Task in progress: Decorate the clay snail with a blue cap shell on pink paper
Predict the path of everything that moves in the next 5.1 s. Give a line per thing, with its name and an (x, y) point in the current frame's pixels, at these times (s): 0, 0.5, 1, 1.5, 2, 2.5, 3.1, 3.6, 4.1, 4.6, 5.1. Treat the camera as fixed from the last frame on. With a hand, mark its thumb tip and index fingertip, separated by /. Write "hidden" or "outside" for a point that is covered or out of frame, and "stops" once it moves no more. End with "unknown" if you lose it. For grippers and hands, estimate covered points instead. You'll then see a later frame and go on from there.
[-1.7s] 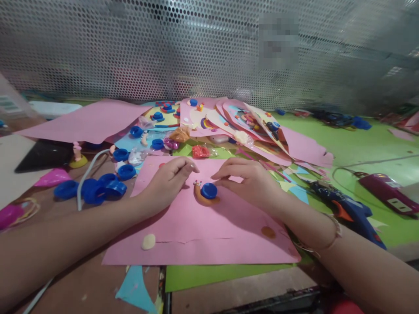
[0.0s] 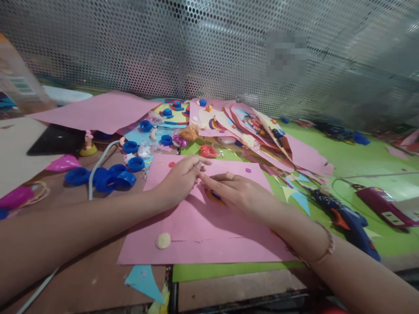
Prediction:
tiny piece of cream clay: (202, 167) (203, 167) (214, 170) (215, 177) (217, 179) (218, 180) (216, 177) (215, 171) (221, 176) (217, 168) (212, 166)
left hand: (200, 166)/(212, 167) (201, 165)/(211, 166) (214, 172)/(213, 173) (216, 179)/(213, 176) (215, 180)/(214, 175) (217, 181)/(216, 181) (217, 176)/(214, 180) (212, 171)/(217, 173) (218, 177)/(223, 182) (215, 170)/(220, 175) (212, 168)/(214, 173)
right hand: (216, 192)/(195, 176) (224, 188)/(201, 182) (225, 178)/(216, 168) (221, 180)/(216, 181) (220, 180)/(214, 181) (223, 174)/(226, 186) (222, 175)/(223, 181) (225, 173)/(218, 175) (222, 174)/(223, 179) (230, 169)/(216, 167) (223, 174)/(228, 182)

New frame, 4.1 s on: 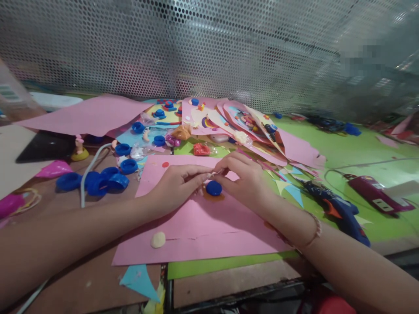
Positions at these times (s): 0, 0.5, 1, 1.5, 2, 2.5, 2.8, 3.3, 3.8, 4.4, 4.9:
tiny piece of cream clay: (213, 174) (209, 166) (203, 164) (202, 164) (201, 163) (201, 165) (201, 165) (201, 166) (201, 166) (204, 169) (208, 175)
left hand: (209, 175)/(216, 179) (207, 169)/(212, 173) (203, 166)/(206, 172) (201, 166)/(205, 170) (200, 165)/(205, 169) (201, 165)/(204, 171) (202, 166)/(205, 173) (201, 166)/(204, 174) (202, 168)/(204, 174) (205, 171)/(206, 177) (209, 178)/(213, 185)
right hand: (213, 172)/(215, 176) (221, 166)/(208, 165) (214, 172)/(220, 179) (213, 178)/(217, 185) (214, 178)/(213, 185) (214, 188)/(199, 186) (219, 191)/(198, 189) (216, 197)/(196, 191) (227, 190)/(212, 196) (231, 180)/(216, 178) (217, 177)/(208, 176)

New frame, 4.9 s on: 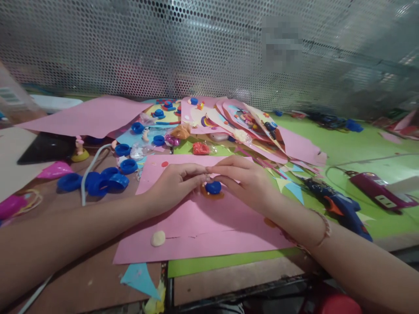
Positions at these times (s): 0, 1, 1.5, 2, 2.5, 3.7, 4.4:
tiny piece of cream clay: (207, 174) (208, 179) (206, 180) (207, 183) (205, 173) stops
left hand: (208, 177)/(213, 183) (207, 181)/(205, 192) (208, 186)/(208, 191) (210, 187)/(209, 192) (209, 176)/(203, 179) (210, 174)/(197, 176) (207, 175)/(197, 178)
right hand: (216, 175)/(207, 174) (218, 182)/(210, 180) (216, 182)/(208, 184) (219, 186)/(210, 183) (236, 157)/(234, 162) (222, 192)/(219, 199) (219, 197)/(223, 198)

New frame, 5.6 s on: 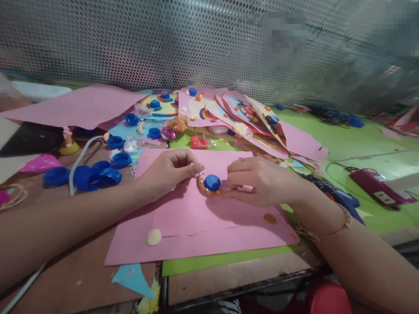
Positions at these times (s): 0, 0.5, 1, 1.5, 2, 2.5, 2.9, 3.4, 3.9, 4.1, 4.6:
tiny piece of cream clay: (201, 167) (201, 167) (201, 167) (202, 170) (206, 178) hidden hidden hidden hidden hidden hidden
left hand: (204, 168)/(194, 173) (205, 168)/(193, 173) (205, 167)/(195, 175) (206, 171)/(202, 162) (205, 177)/(205, 160) (207, 176)/(206, 168) (193, 152)/(193, 150) (139, 137)/(143, 136) (161, 140)/(167, 131) (170, 145)/(177, 140) (164, 143)/(173, 141)
right hand: (222, 191)/(233, 194) (211, 191)/(223, 180) (209, 192)/(227, 182) (219, 171)/(209, 167) (208, 176)/(202, 177) (216, 176)/(216, 180) (222, 172)/(212, 176) (220, 166)/(217, 172) (219, 168)/(210, 170) (220, 168)/(210, 172) (219, 170)/(211, 176)

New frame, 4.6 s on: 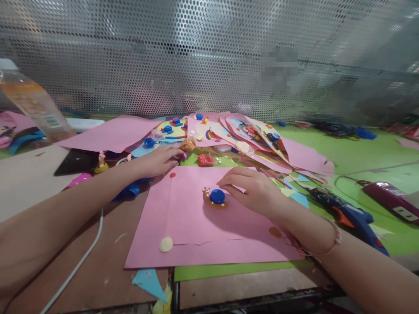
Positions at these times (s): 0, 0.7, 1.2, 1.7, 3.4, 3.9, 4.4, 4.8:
bag of purple clay: (181, 156) (177, 158) (185, 167) stops
bag of orange-brown clay: (188, 146) (189, 155) (199, 163) stops
left hand: (177, 161)/(184, 159) (173, 162)/(176, 151) (175, 164)/(182, 160) (176, 161)/(178, 161) (105, 147)/(101, 150) unknown
right hand: (224, 183)/(218, 190) (224, 183)/(215, 187) (224, 184)/(215, 189) (225, 183)/(217, 189) (224, 183)/(219, 189) (219, 190)/(227, 197) (218, 196)/(217, 205) (244, 144)/(242, 156)

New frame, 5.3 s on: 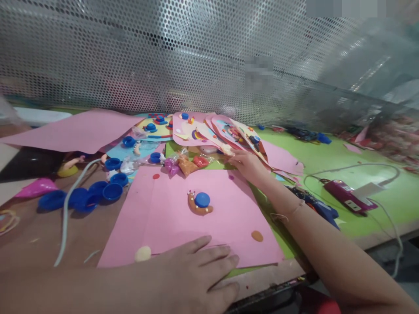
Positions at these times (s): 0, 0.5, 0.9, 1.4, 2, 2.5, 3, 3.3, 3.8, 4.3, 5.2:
bag of cream clay: (227, 150) (201, 167) (184, 170) (184, 172) (187, 181) (182, 177) (180, 180) (180, 177) (181, 182) (172, 169) (162, 170)
left hand: outside/(263, 304) (195, 185)/(199, 158) (193, 178)/(186, 171) (193, 180)/(186, 175) (196, 192)/(189, 182) (197, 185)/(190, 179) (198, 187)/(187, 185) (195, 183)/(188, 182) (201, 188)/(192, 188) (176, 171)/(179, 169) (187, 202)/(200, 204)
right hand: (230, 159)/(225, 165) (214, 173)/(207, 179) (212, 173)/(206, 181) (209, 178)/(202, 183) (206, 184)/(205, 185) (206, 187)/(192, 179) (208, 196)/(188, 179) (210, 192)/(191, 177) (206, 200)/(186, 181) (243, 167)/(237, 172) (244, 172)/(245, 175)

